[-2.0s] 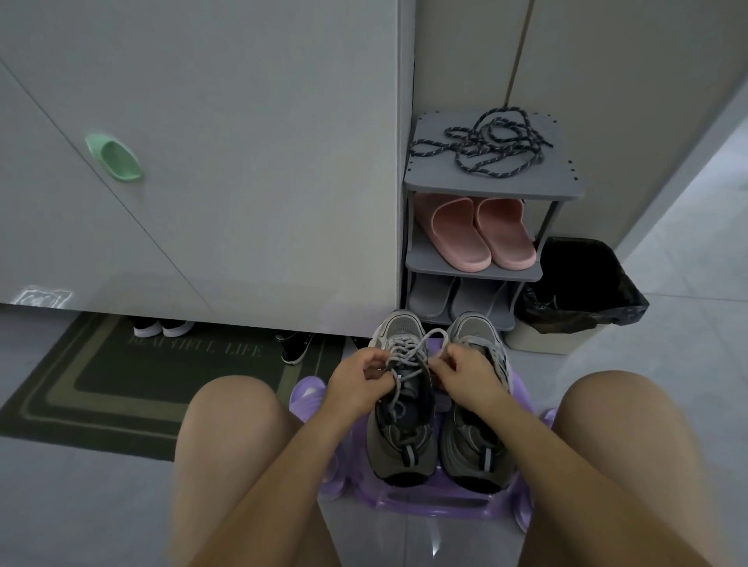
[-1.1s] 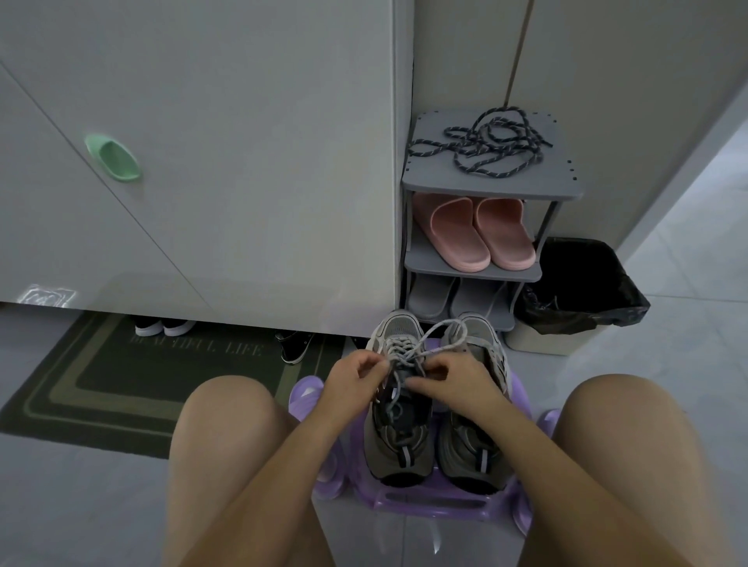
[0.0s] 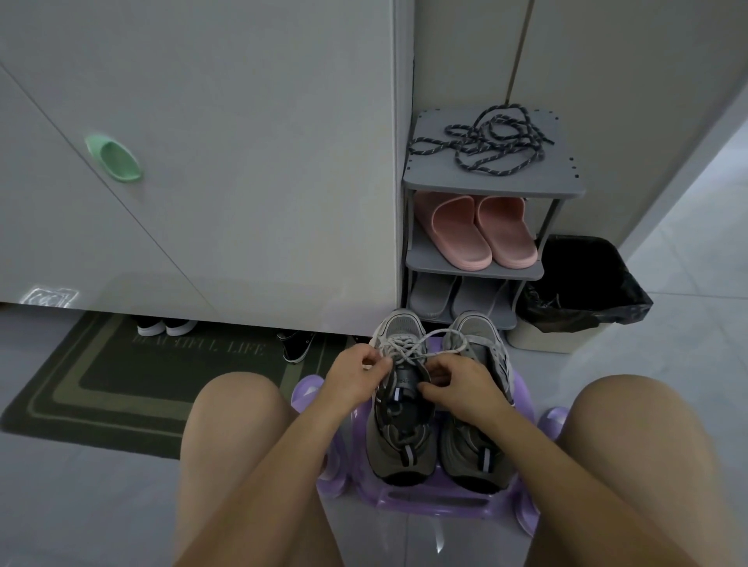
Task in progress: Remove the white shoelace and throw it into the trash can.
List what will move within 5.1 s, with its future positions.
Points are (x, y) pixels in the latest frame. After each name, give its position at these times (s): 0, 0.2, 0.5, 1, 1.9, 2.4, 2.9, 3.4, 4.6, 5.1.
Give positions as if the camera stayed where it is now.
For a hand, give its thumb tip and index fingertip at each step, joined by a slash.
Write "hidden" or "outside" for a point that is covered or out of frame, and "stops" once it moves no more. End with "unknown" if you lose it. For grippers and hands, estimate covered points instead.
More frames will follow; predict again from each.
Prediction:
left hand: (389, 356)/(382, 365) (367, 338)/(370, 350) (387, 359)/(380, 369) (388, 357)/(382, 367) (349, 331)/(357, 338) (337, 326)/(347, 329) (369, 347)/(377, 358) (376, 345)/(377, 355) (388, 363)/(391, 359) (382, 339)/(387, 354)
right hand: (419, 383)/(423, 366) (419, 383)/(422, 363) (420, 383)/(424, 367) (419, 384)/(423, 367) (418, 384)/(423, 366) (419, 382)/(425, 346) (418, 381)/(421, 354) (420, 382)/(421, 354) (437, 329)/(428, 313) (418, 354)/(422, 364)

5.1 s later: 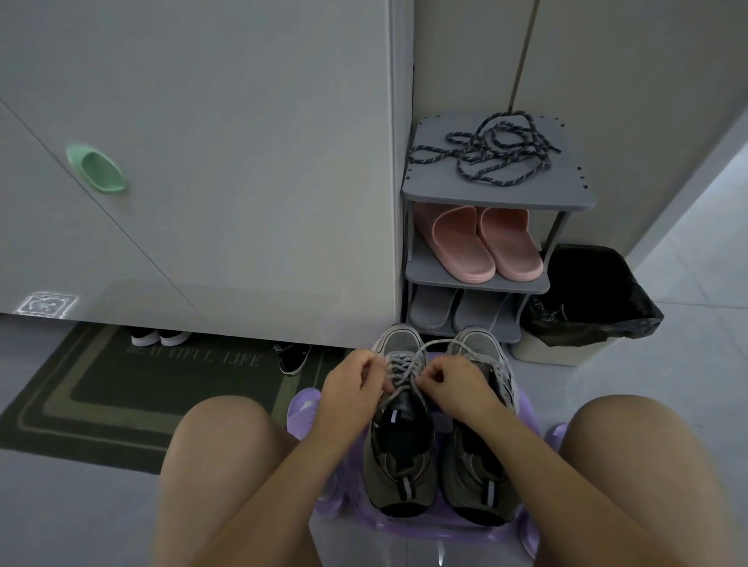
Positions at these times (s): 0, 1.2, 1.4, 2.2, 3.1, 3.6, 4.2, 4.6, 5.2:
left hand: (380, 359)/(385, 375) (385, 384)/(390, 370) (387, 386)/(391, 369) (384, 388)/(390, 369) (384, 395)/(392, 369) (382, 397)/(389, 367) stops
right hand: (418, 374)/(423, 385) (437, 356)/(434, 372) (425, 374)/(439, 389) (446, 342)/(447, 358) (452, 348)/(449, 363) (452, 349)/(451, 360) (436, 353)/(439, 363) (458, 341)/(458, 352) (422, 373)/(431, 383)

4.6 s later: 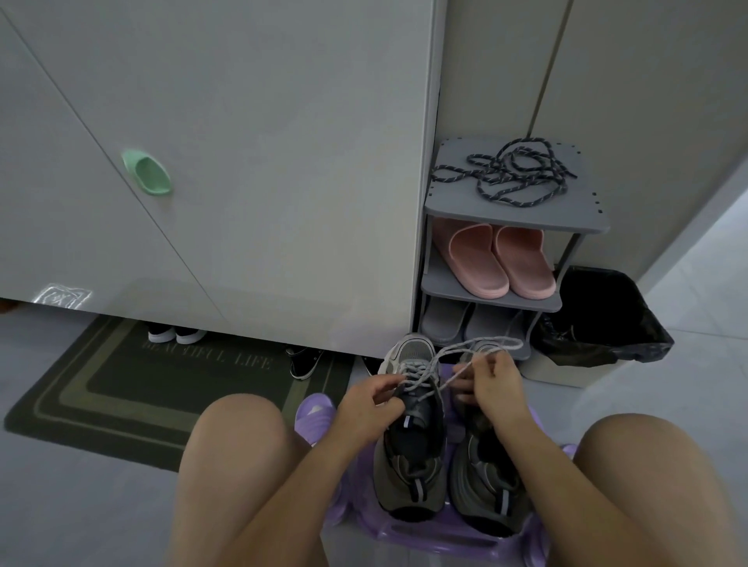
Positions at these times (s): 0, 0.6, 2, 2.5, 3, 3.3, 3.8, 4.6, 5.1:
left hand: (395, 406)/(402, 380) (400, 406)/(408, 380) (400, 404)/(407, 378) (404, 404)/(409, 379) (405, 382)/(404, 387) (395, 369)/(395, 375) (398, 361)/(393, 371) (394, 366)/(386, 379) (391, 356)/(384, 368)
right hand: (472, 353)/(471, 363) (436, 381)/(444, 391) (434, 384)/(447, 396) (452, 366)/(450, 375) (426, 405)/(429, 395) (428, 405)/(426, 394) (427, 409)/(425, 396) (428, 410)/(425, 400) (429, 409)/(430, 410)

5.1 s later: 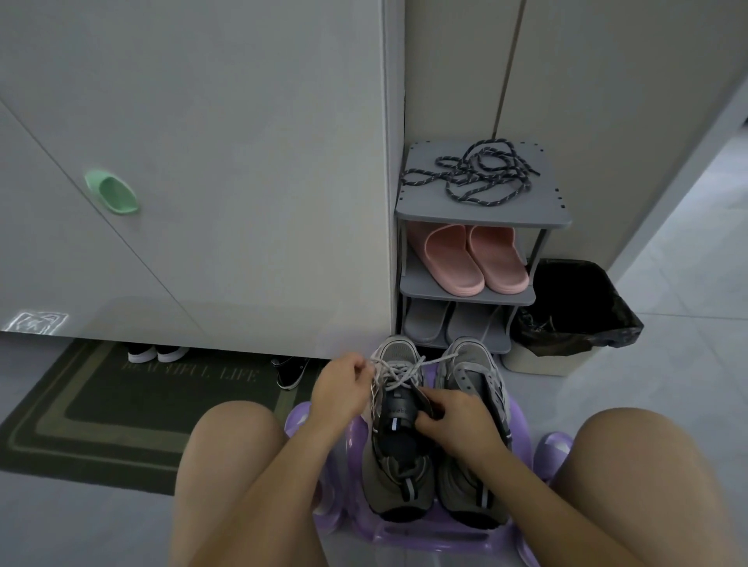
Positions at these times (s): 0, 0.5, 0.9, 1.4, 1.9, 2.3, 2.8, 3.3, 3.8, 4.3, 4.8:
white shoelace: (401, 373) (398, 371) (395, 370) (392, 370) (386, 366) (391, 371) (400, 373) (399, 375) (400, 374) (403, 372) (408, 371)
left hand: (372, 359)/(366, 372) (373, 370)/(368, 382) (384, 379)/(372, 391) (377, 367)/(371, 382) (334, 343)/(339, 345) (345, 376)/(333, 360) (402, 396)/(393, 360) (399, 393)/(390, 382) (395, 395)/(386, 367) (391, 397)/(386, 371) (392, 400)/(388, 373)
right hand: (411, 409)/(413, 410) (412, 410)/(412, 407) (411, 410)/(409, 405) (411, 410)/(410, 408) (412, 409)/(413, 408) (416, 378)/(434, 405) (411, 375)/(422, 389) (412, 378)/(417, 381) (416, 374)/(425, 383) (433, 356)/(432, 371) (449, 351)/(443, 363)

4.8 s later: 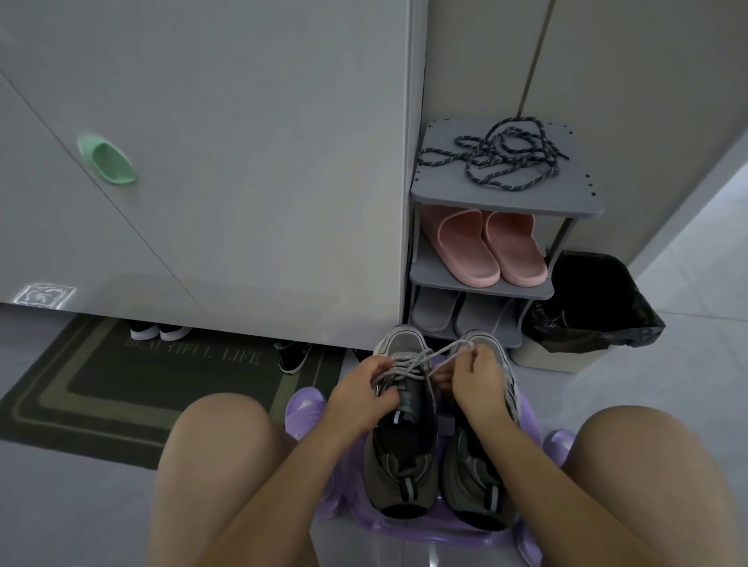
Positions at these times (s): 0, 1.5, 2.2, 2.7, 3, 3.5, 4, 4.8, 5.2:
left hand: (399, 394)/(395, 365) (400, 393)/(396, 364) (382, 366)/(383, 374) (387, 365)/(381, 373) (381, 366)/(379, 380) (382, 353)/(377, 363) (383, 345)/(378, 360) (395, 358)/(381, 369) (393, 347)/(376, 365)
right hand: (460, 345)/(454, 358) (454, 348)/(450, 359) (421, 364)/(433, 378) (414, 393)/(421, 389) (413, 395)/(418, 389) (421, 394)/(427, 397) stops

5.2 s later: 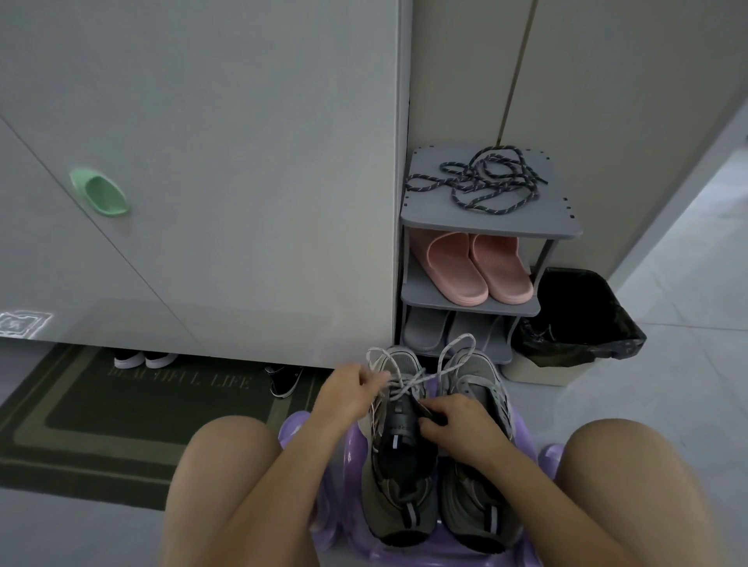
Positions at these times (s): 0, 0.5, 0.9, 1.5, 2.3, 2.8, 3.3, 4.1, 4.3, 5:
left hand: (388, 369)/(372, 388) (382, 369)/(373, 388) (351, 342)/(355, 351) (372, 358)/(372, 368) (374, 373)/(366, 391) (381, 383)/(367, 397) (377, 383)/(367, 396) (370, 382)/(378, 356) (384, 382)/(380, 394) (401, 390)/(388, 395)
right hand: (419, 417)/(420, 421) (419, 416)/(424, 423) (420, 416)/(422, 420) (419, 415)/(423, 424) (419, 416)/(421, 421) (419, 417)/(420, 422) (419, 418)/(421, 426) (417, 387)/(430, 413) (419, 385)/(419, 392) (415, 381)/(417, 389)

